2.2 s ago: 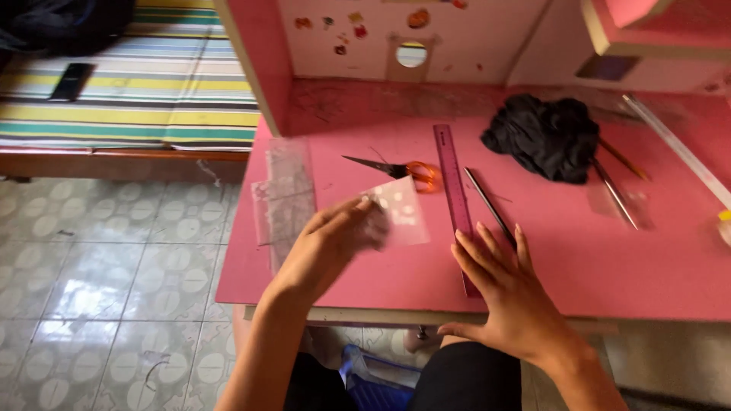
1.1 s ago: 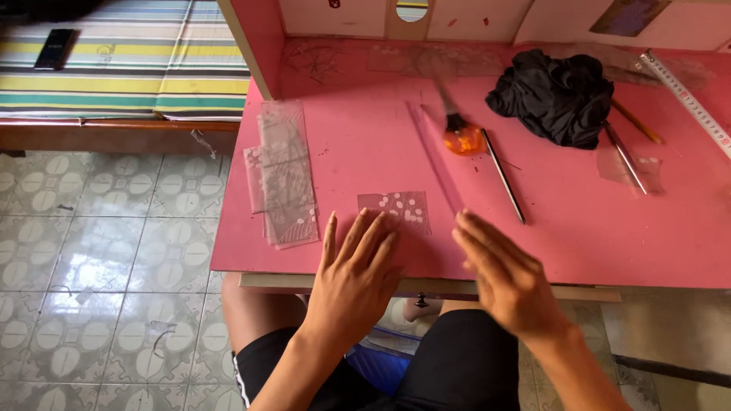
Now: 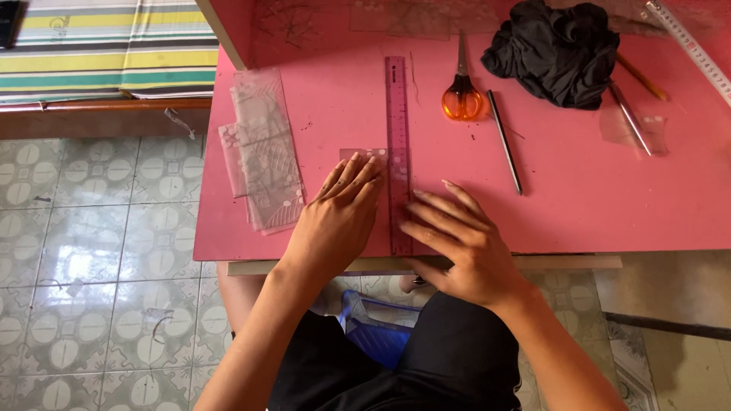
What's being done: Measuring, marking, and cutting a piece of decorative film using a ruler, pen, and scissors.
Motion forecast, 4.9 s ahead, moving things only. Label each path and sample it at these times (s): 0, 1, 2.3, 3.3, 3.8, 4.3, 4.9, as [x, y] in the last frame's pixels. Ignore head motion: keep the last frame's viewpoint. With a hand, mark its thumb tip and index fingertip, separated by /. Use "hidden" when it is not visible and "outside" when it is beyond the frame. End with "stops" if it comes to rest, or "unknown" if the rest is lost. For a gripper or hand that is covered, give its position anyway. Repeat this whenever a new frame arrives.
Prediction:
left hand: [367, 200]/[384, 175] [385, 184]/[393, 162] [385, 182]/[387, 153] stops
right hand: [402, 255]/[398, 223] [403, 243]/[404, 239] [403, 237]/[405, 236] [402, 240]/[404, 237] stops

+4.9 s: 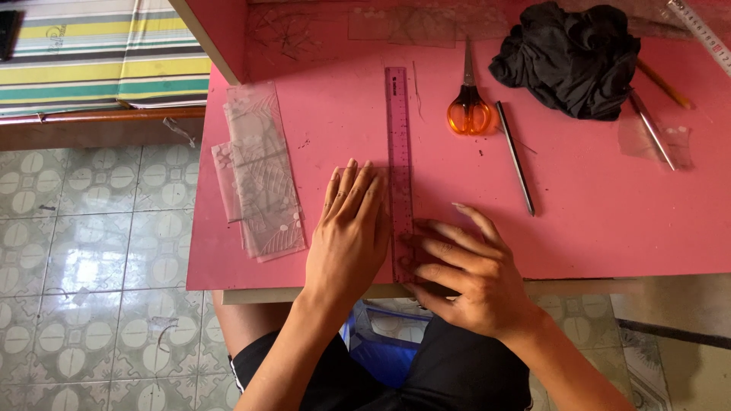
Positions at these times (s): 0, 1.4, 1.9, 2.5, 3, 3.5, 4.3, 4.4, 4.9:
black pen: [516, 158] [516, 158] [516, 158] [511, 157] [508, 153] [523, 153] [491, 111] [457, 115] [471, 145]
left hand: [384, 208]/[383, 172] [404, 222]/[404, 169] stops
right hand: [403, 274]/[406, 269] [403, 278]/[405, 263] [414, 290]/[412, 264] [500, 167]/[519, 144] [503, 158]/[517, 149] [532, 146]/[516, 124] [437, 148]/[436, 133] [448, 162]/[482, 76] [450, 138]/[422, 128]

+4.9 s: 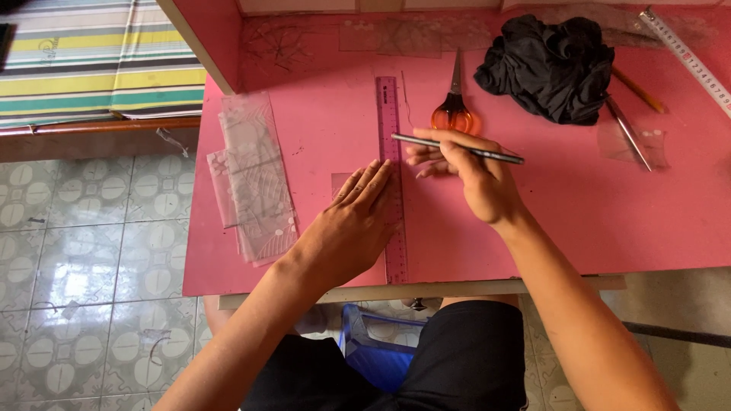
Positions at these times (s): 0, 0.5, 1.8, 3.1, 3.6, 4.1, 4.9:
small patterned translucent film piece: [369, 195] [369, 195] [369, 195] [351, 186] [342, 171] [338, 7] outside
purple plastic ruler: [392, 178] [392, 178] [392, 178] [392, 178] [415, 175] stops
black pen: [458, 148] [468, 148] [475, 193] [500, 191] stops
left hand: [401, 224]/[397, 178] [398, 225]/[396, 178] [397, 227]/[396, 178] [369, 207]/[373, 172] [346, 174]/[349, 164] outside outside
right hand: [439, 142]/[412, 133] [422, 154]/[425, 160] [427, 200]/[426, 210] [516, 170]/[495, 163] [421, 238]/[409, 207] [434, 198]/[429, 180] [440, 26]/[446, 14]

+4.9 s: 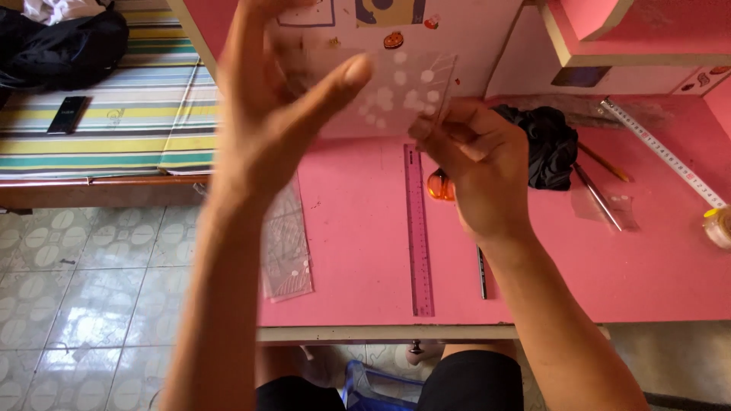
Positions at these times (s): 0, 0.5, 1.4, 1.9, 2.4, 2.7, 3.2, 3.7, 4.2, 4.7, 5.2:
small patterned translucent film piece: [371, 94] [359, 70] [345, 70] [342, 70] [359, 72] [363, 72] [362, 73] [360, 73] [358, 68] stops
orange-handled scissors: [444, 170] [445, 169] [447, 148] [419, 132] [420, 138] [421, 140] [420, 139] [418, 138] [415, 137] stops
left hand: [369, 71]/[318, 1] [384, 91]/[383, 105] [384, 93]/[378, 95] [382, 84]/[378, 82] [397, 90]/[389, 94] [402, 93]/[395, 99] [401, 94]/[395, 99] [397, 94]/[390, 98] stops
right hand: [416, 128]/[421, 120] [439, 171]/[460, 166] [456, 167]/[442, 149] [410, 148]/[394, 128] [405, 154]/[392, 129] [408, 157]/[391, 127] [404, 154]/[389, 143] [405, 151]/[393, 150] [405, 145]/[387, 134] [404, 148]/[392, 150] [400, 149]/[388, 146]

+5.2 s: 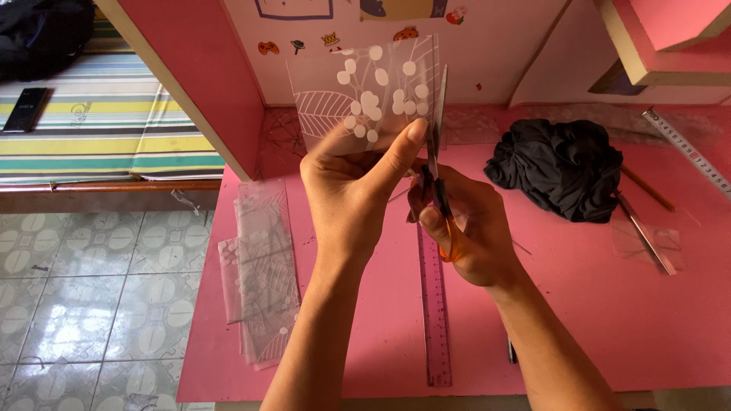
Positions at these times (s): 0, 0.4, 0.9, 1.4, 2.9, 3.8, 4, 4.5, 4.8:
small patterned translucent film piece: [364, 95] [364, 95] [363, 95] [363, 95] [360, 94] [353, 130] [355, 130] [365, 134] [365, 136]
left hand: [421, 132]/[412, 138] [420, 132]/[411, 141] [419, 130]/[412, 137] [417, 131]/[407, 143] [415, 129]/[409, 139] [410, 119]/[402, 129] [415, 125]/[404, 132] stops
right hand: [425, 208]/[404, 191] [423, 207]/[399, 185] [419, 207]/[409, 207] [417, 208]/[400, 186] [414, 203]/[398, 187] [414, 217]/[409, 229] [418, 220]/[410, 227] [421, 219]/[409, 218] [419, 216]/[409, 218]

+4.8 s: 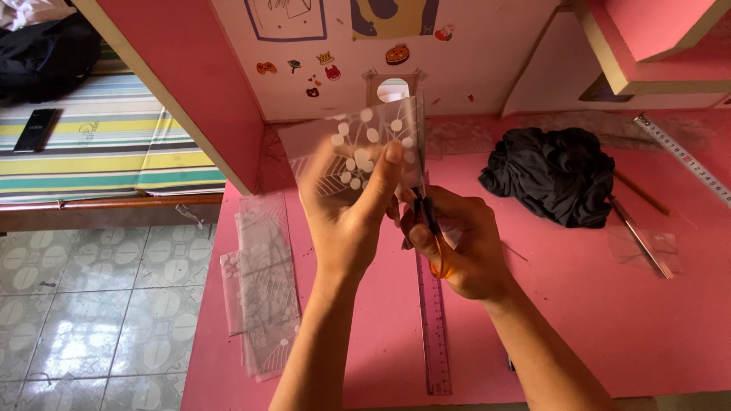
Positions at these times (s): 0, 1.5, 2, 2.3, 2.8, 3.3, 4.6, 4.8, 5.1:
orange-handled scissors: [425, 203] [422, 202] [421, 201] [421, 201] [421, 201] [421, 201] [418, 199] [418, 198] [426, 187]
right hand: [411, 226]/[401, 228] [408, 226]/[398, 218] [407, 226]/[398, 220] [407, 226]/[398, 222] [407, 226]/[399, 230] [406, 224]/[398, 228] [401, 223]/[398, 230] [401, 223]/[397, 232] [404, 210]/[412, 238]

